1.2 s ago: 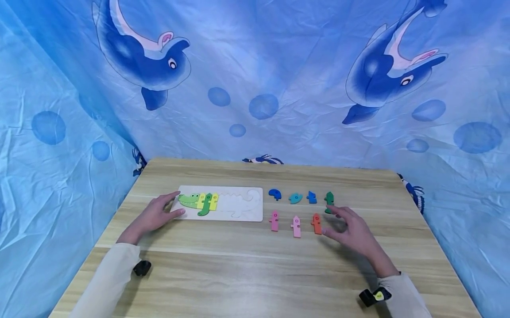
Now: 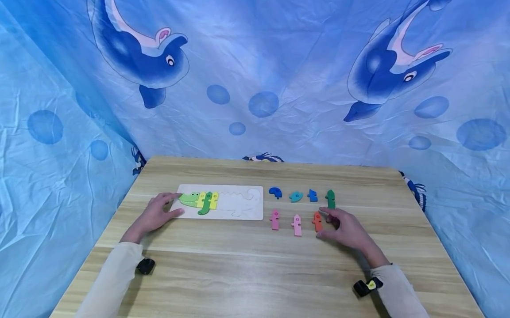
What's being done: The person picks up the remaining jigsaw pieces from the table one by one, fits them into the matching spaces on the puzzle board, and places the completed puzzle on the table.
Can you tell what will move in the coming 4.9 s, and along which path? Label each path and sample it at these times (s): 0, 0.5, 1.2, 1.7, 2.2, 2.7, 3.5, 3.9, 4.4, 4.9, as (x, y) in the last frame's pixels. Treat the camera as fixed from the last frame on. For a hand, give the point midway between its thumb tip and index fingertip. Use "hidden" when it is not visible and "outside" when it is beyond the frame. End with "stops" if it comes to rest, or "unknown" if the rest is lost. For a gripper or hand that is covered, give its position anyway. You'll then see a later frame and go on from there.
orange puzzle piece: (318, 222) (318, 222) (318, 222) (313, 218) (296, 205) (276, 198) (246, 189) (234, 189) (224, 191) (222, 195)
right hand: (315, 224) (313, 223) (314, 225) (308, 219) (291, 206) (270, 200) (239, 190) (227, 191) (217, 192) (215, 196)

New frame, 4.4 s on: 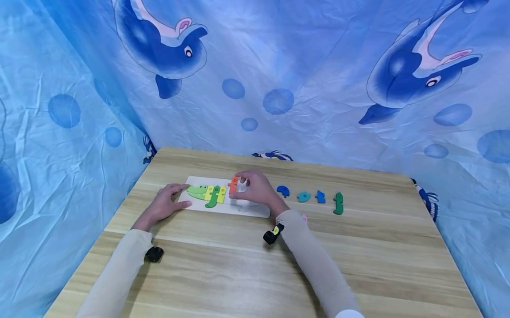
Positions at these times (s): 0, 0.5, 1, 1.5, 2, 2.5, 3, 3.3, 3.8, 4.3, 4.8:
orange puzzle piece: (233, 186) (231, 190) (229, 194) stops
right hand: (226, 187) (224, 191) (222, 194) (221, 197) (221, 196) (221, 196) (228, 189) (236, 187) (257, 189) (287, 198) (306, 211)

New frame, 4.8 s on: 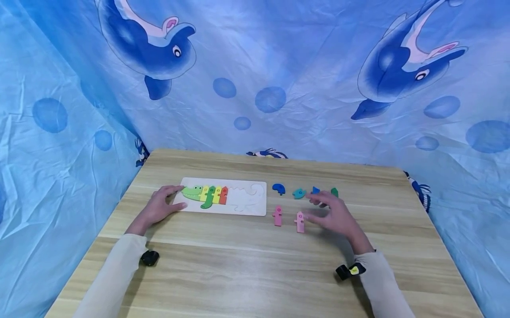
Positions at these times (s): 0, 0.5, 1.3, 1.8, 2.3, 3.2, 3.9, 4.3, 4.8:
light pink puzzle piece: (300, 223) (300, 223) (300, 223) (300, 222) (301, 222) (295, 208) (276, 196) (263, 192) (249, 186)
right hand: (301, 208) (298, 218) (296, 223) (295, 224) (296, 226) (290, 210) (271, 198) (257, 193) (244, 187)

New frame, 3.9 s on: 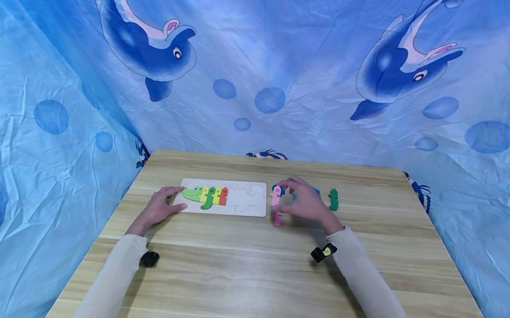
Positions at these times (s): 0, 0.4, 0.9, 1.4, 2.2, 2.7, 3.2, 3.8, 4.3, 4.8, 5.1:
light pink puzzle piece: (276, 196) (262, 192) (249, 186) (239, 187) (232, 193) stops
right hand: (271, 198) (256, 194) (243, 187) (233, 188) (224, 195) (223, 197) (224, 197) (222, 198) (228, 193) (250, 187) (263, 189)

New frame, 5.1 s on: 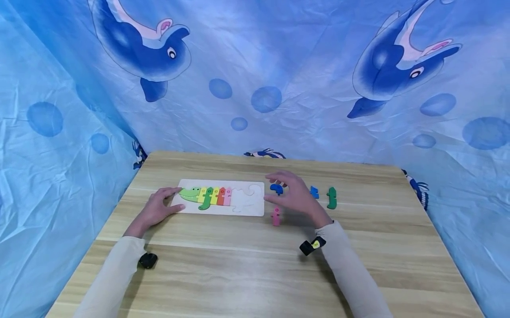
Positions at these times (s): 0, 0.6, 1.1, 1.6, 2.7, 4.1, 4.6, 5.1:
dark pink puzzle piece: (277, 216) (277, 216) (277, 216) (277, 216) (276, 216) (274, 205) (266, 200) (257, 196)
right hand: (260, 189) (273, 198) (274, 210) (272, 215) (272, 218) (269, 206) (261, 201) (251, 197)

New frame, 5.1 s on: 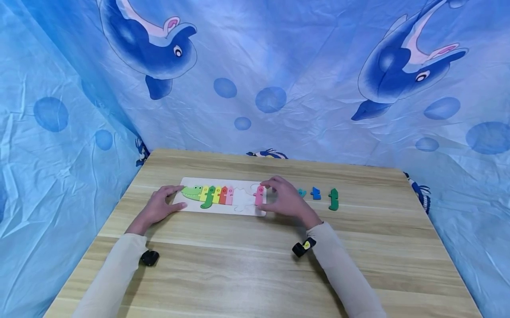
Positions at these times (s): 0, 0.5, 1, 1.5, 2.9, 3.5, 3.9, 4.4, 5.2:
dark pink puzzle piece: (260, 196) (252, 192) (244, 192) (241, 192) (237, 195) stops
right hand: (254, 197) (245, 194) (238, 193) (234, 192) (230, 196) (230, 197) (230, 197) (229, 198) (232, 195)

